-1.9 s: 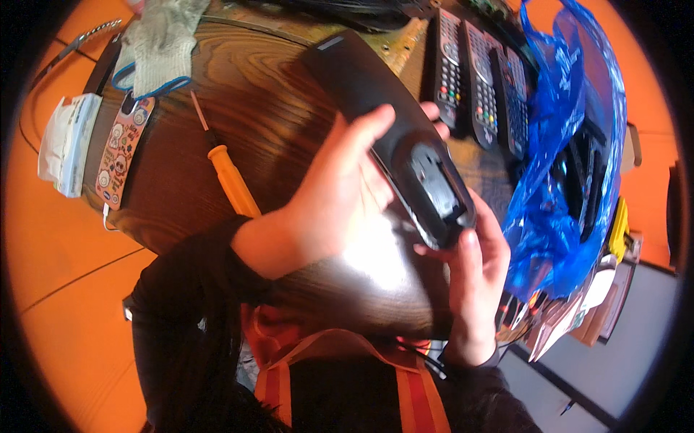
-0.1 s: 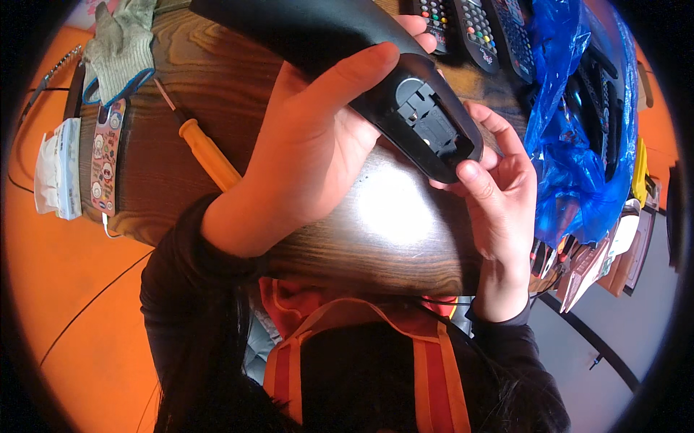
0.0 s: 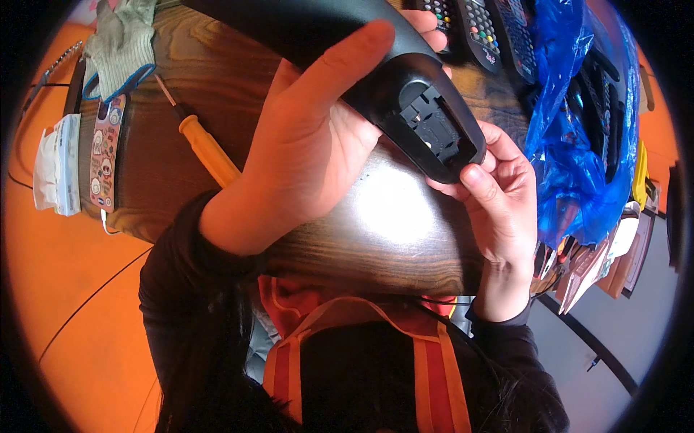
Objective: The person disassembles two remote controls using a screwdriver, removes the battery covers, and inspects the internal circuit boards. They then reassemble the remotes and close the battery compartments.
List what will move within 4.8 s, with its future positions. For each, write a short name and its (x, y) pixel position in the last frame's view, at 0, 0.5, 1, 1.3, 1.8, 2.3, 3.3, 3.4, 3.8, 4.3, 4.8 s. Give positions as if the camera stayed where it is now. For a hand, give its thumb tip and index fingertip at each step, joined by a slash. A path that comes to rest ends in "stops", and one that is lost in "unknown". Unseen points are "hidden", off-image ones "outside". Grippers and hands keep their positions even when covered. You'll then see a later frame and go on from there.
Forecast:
black remote control with open battery compartment: (363, 60) (364, 57) (381, 84) (391, 86) (392, 76) (372, 72) (397, 83) (398, 84) (412, 105) (393, 124) (427, 226)
right hand: (458, 167)/(460, 113) (458, 180)/(467, 123) (458, 187)/(467, 126) (464, 193)/(468, 118) (467, 180)/(479, 127) (473, 179)/(486, 131) (483, 171)/(479, 137) (474, 168)/(472, 135) (424, 207)/(424, 146) (420, 222)/(411, 169) (479, 177)/(429, 146)

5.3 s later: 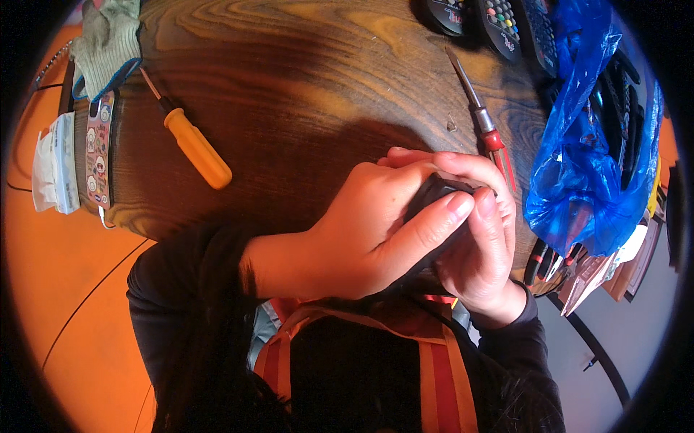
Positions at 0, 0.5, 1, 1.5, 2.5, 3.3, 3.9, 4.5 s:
black remote control with open battery compartment: (434, 222) (427, 229) (466, 180) (461, 193) (452, 200) (480, 170) (485, 167) (519, 144)
left hand: (461, 211)/(459, 198) (462, 179)/(460, 192) (449, 211)/(439, 196) (440, 231)/(418, 207) (463, 213)/(449, 199) (442, 198)/(425, 183) (459, 177)/(422, 190) (445, 159)/(477, 92)
right hand: (480, 193)/(428, 154) (473, 181)/(431, 139) (551, 147)/(511, 99) (501, 192)/(498, 143) (521, 150)/(480, 137) (520, 173)/(502, 111) (549, 162)/(509, 96) (602, 181)/(572, 100)

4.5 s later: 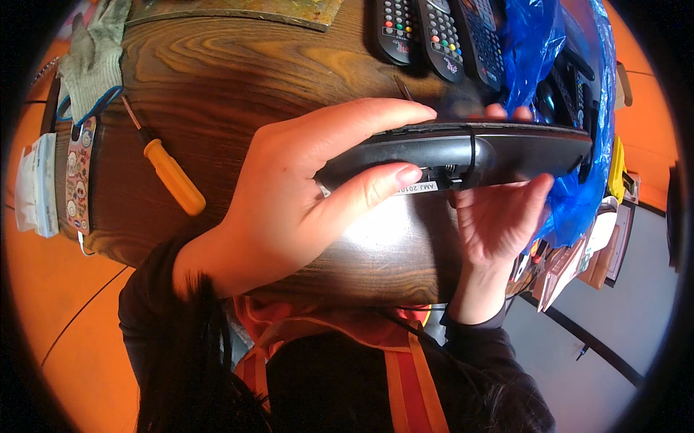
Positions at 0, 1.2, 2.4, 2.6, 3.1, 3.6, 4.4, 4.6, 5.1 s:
black remote control with open battery compartment: (461, 155) (454, 169) (366, 187) (370, 190) (378, 184) (379, 182) (366, 187) (366, 192) (384, 199)
left hand: (391, 176)/(416, 114) (381, 198)/(395, 124) (333, 106)/(382, 152) (338, 126)/(380, 154) (354, 215)/(385, 151) (355, 221)/(379, 154) (344, 203)/(360, 167) (343, 208)/(356, 170) (354, 226)/(363, 176)
right hand: (549, 175)/(515, 108) (502, 185)/(489, 119) (375, 220)/(400, 156) (374, 222)/(403, 157) (374, 226)/(414, 158) (372, 229)/(413, 163) (367, 236)/(395, 175) (365, 244)/(395, 180) (397, 227)/(421, 191)

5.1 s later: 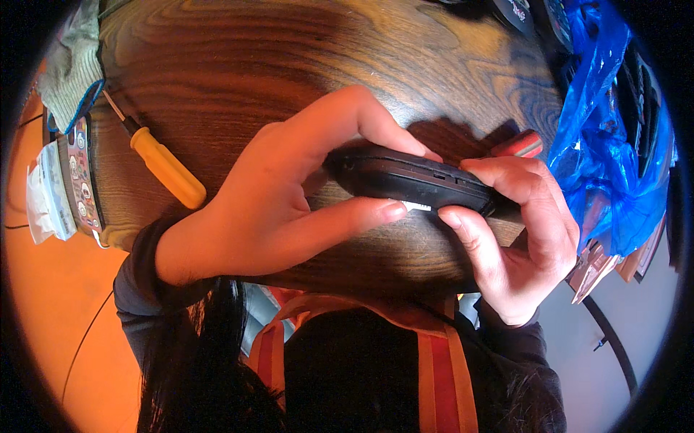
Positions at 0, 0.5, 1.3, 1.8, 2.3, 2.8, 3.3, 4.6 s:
black remote control with open battery compartment: (428, 184) (423, 183) (434, 191) (417, 216) (458, 198) (486, 203) (480, 206) (452, 156)
left hand: (388, 221)/(401, 155) (381, 227)/(380, 143) (377, 235)/(397, 156) (397, 256)/(416, 181) (348, 200)/(356, 119) (312, 163)/(309, 103) (347, 221)/(311, 123) (364, 173)/(368, 69)
right hand: (443, 218)/(477, 175) (433, 215)/(472, 169) (435, 228)/(472, 171) (423, 240)/(453, 197) (575, 273)/(582, 178) (573, 263)/(561, 193) (585, 246)/(548, 168) (549, 217)/(559, 174)

